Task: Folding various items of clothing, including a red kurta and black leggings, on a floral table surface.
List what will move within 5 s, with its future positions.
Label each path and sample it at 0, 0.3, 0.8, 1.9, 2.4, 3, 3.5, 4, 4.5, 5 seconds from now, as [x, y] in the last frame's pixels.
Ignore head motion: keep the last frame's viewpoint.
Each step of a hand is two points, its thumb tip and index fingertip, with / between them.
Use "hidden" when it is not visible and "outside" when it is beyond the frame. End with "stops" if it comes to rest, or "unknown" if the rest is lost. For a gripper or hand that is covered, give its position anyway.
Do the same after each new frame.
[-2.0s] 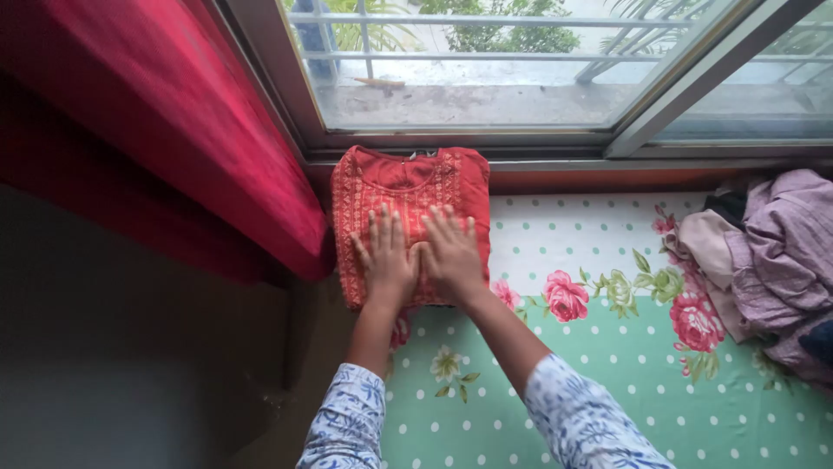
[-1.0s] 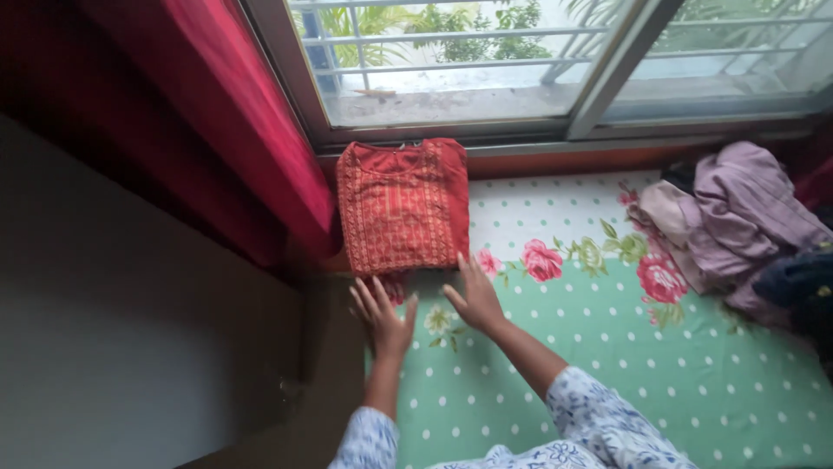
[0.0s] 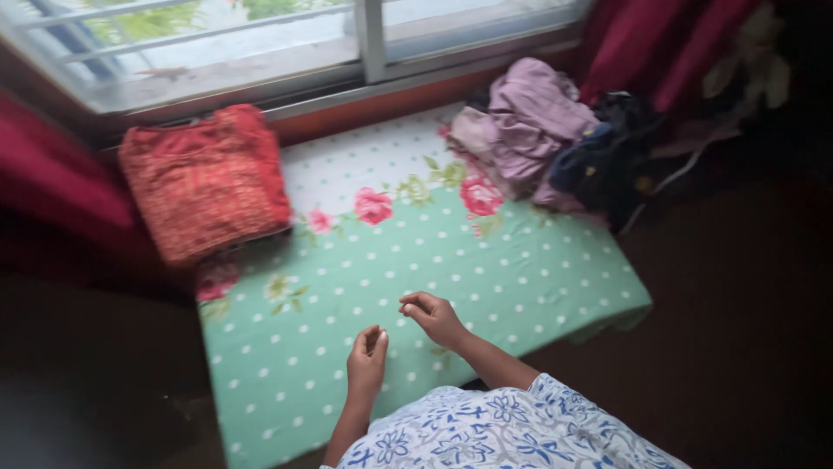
black garment with white label: [626, 141] [626, 141] [626, 141] [603, 156] [598, 150] [572, 179] [511, 218] [452, 239] [420, 255] [427, 246]
navy floral garment: [583, 169] [583, 169] [583, 169] [583, 169] [583, 169] [565, 213] [546, 257] [523, 267] [506, 277] [505, 256]
left hand: [382, 334]/[376, 327] [445, 337]/[437, 329] [505, 331]/[497, 321] [594, 179]/[587, 158] [596, 191]/[590, 189] [524, 183]/[544, 192] [496, 200]/[518, 191] [426, 235]/[445, 209] [367, 273]/[356, 263] [488, 261]/[470, 221]
right hand: [408, 308]/[402, 301] [475, 304]/[467, 300] [532, 308]/[524, 302] [598, 182]/[623, 171] [616, 152]/[624, 151] [571, 230]/[563, 224] [532, 232]/[566, 193] [512, 220]/[503, 207] [473, 243]/[465, 225] [491, 262]/[541, 234]

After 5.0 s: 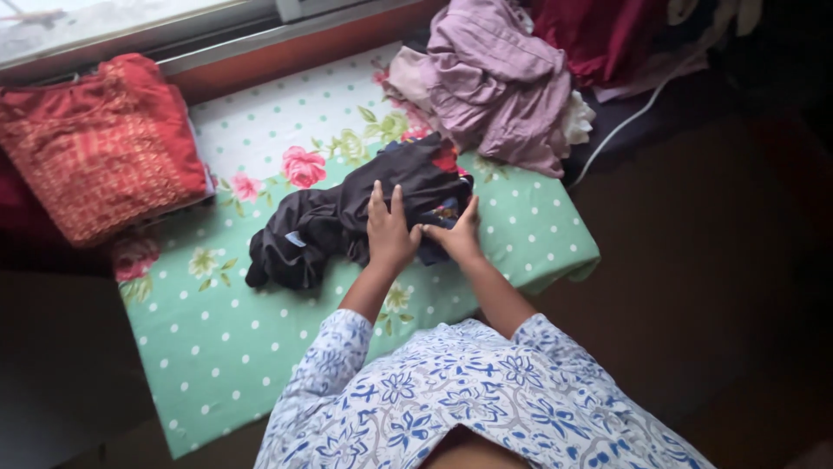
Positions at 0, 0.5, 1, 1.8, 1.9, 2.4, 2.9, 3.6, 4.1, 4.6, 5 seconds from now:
black garment with white label: [349, 215] [335, 219] [337, 212] [329, 216] [326, 221] [316, 214] [314, 217] [306, 226] [301, 256] stops
navy floral garment: [442, 219] [477, 170] [494, 153] [478, 87] [464, 80] stops
left hand: [419, 227]/[396, 186] [411, 212]/[391, 173] [473, 135]/[481, 132] [375, 217]/[354, 194] [358, 233]/[327, 211] [312, 243]/[270, 234] [274, 243]/[266, 241] [272, 286]/[269, 271] [214, 314]/[215, 297] [227, 273]/[212, 280] [184, 267]/[175, 270]
right hand: [428, 226]/[479, 194] [507, 167]/[503, 155] [516, 162]/[510, 147] [420, 162]/[417, 150] [385, 193]/[379, 181] [342, 264]/[320, 218] [376, 199]/[367, 193] [376, 222]/[374, 219] [339, 344]/[342, 331] [348, 217]/[361, 185] [423, 209]/[429, 204]

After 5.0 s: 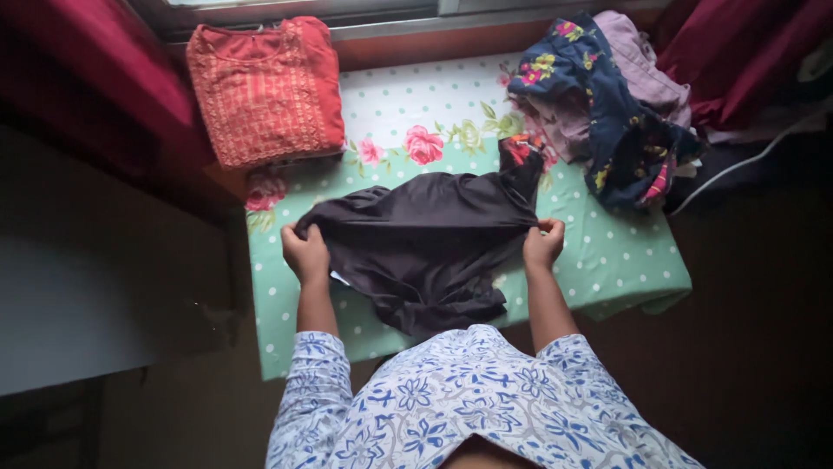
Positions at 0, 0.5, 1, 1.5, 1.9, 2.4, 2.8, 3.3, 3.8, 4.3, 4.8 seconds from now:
black garment with white label: [423, 241] [425, 236] [430, 224] [441, 184] [471, 116] [464, 177] [458, 204] [457, 224] [467, 222] [460, 228] [463, 229]
left hand: [316, 224]/[306, 225] [462, 296]/[446, 272] [439, 251]/[432, 226] [388, 202]/[393, 196] [380, 137]/[361, 116] [408, 231]/[403, 210] [412, 278]/[412, 254] [444, 234]/[430, 229] [465, 186]/[464, 177] [477, 184]/[470, 179] [457, 171]/[451, 171]
right hand: [535, 226]/[543, 223] [506, 222]/[513, 217] [536, 179]/[515, 176] [548, 137]/[527, 130] [575, 79]/[549, 68] [558, 175]/[545, 166] [550, 210]/[552, 209] [550, 203]/[585, 193] [525, 167]/[525, 157] [516, 161]/[521, 149] [541, 157]/[544, 154]

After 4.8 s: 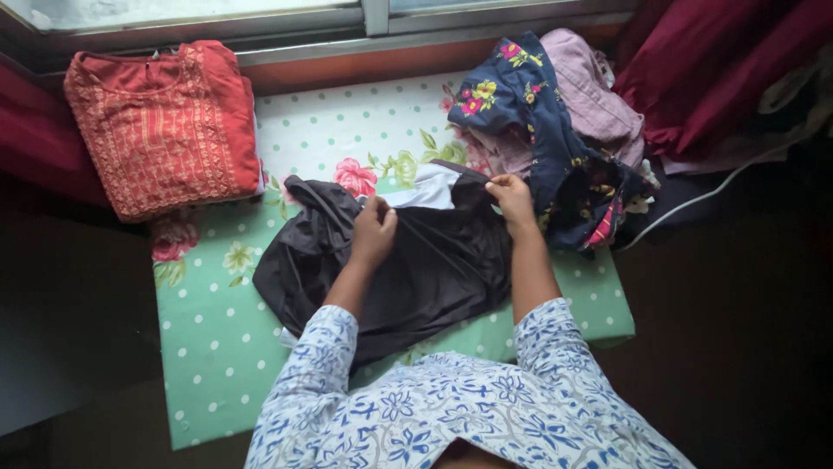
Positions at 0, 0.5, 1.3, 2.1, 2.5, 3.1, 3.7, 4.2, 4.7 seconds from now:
black garment with white label: [401, 267] [393, 269] [391, 269] [397, 251] [394, 242] [387, 234] [382, 227] [386, 226] [389, 230]
left hand: [391, 208]/[385, 207] [363, 223]/[361, 217] [353, 230]/[351, 227] [356, 179]/[356, 175] [362, 159]/[353, 145] [404, 206]/[383, 170] [445, 304]/[439, 267] [417, 272]/[414, 268] [408, 270]/[405, 264]
right hand: [487, 184]/[490, 181] [494, 212]/[489, 198] [486, 200]/[491, 197] [500, 156]/[508, 156] [473, 138]/[480, 133] [469, 173]/[476, 145] [482, 233]/[506, 218] [516, 214]/[509, 209] [517, 223]/[516, 193]

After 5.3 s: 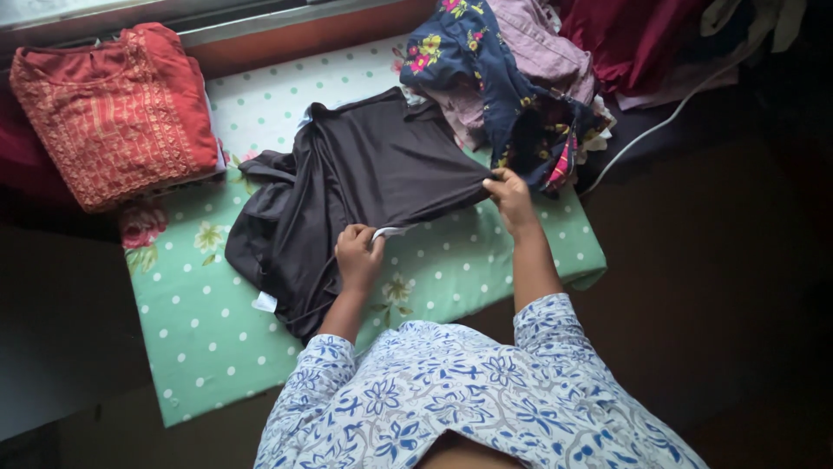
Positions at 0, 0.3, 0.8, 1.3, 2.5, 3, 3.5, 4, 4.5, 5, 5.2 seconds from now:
black garment with white label: [357, 198] [355, 198] [369, 213] [361, 208] [356, 209] [353, 211] [350, 211] [350, 214] [347, 207] [334, 205] [338, 204]
left hand: [379, 237]/[375, 233] [384, 244]/[385, 236] [414, 281]/[413, 267] [327, 272]/[292, 259] [217, 282]/[217, 272] [226, 277]/[208, 278] [267, 241]/[254, 229] [227, 222]/[225, 225] [206, 196]/[204, 196] [261, 270]/[230, 261] [270, 285]/[222, 284]
right hand: [481, 184]/[481, 176] [492, 178]/[495, 171] [506, 201]/[515, 191] [390, 233]/[395, 210] [308, 262]/[310, 255] [300, 233]/[313, 236] [277, 185]/[278, 178] [280, 158]/[280, 151] [251, 120]/[248, 106] [291, 234]/[278, 213] [300, 260]/[279, 234]

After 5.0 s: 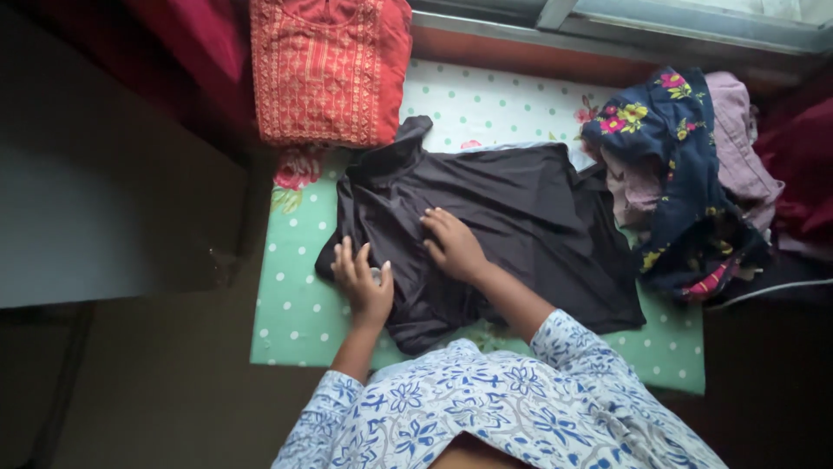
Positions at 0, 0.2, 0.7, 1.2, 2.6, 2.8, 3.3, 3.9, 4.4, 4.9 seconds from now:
black garment with white label: [484, 234] [488, 235] [488, 240] [491, 245] [493, 245] [492, 242] [493, 244] [483, 246] [482, 248] [474, 248]
left hand: [389, 264]/[369, 245] [389, 280]/[352, 263] [408, 301]/[385, 288] [381, 294]/[374, 290] [377, 247]/[362, 227] [368, 236]/[354, 220] [373, 233]/[366, 224] [299, 250]/[292, 253] [316, 220]/[309, 223] [350, 222]/[332, 229]
right hand: [429, 242]/[427, 218] [426, 270]/[420, 239] [420, 338]/[411, 281] [435, 324]/[423, 303] [425, 272]/[429, 252] [424, 275]/[428, 252] [420, 282]/[423, 253] [423, 275]/[431, 246] [400, 247]/[403, 213] [388, 244]/[396, 194]

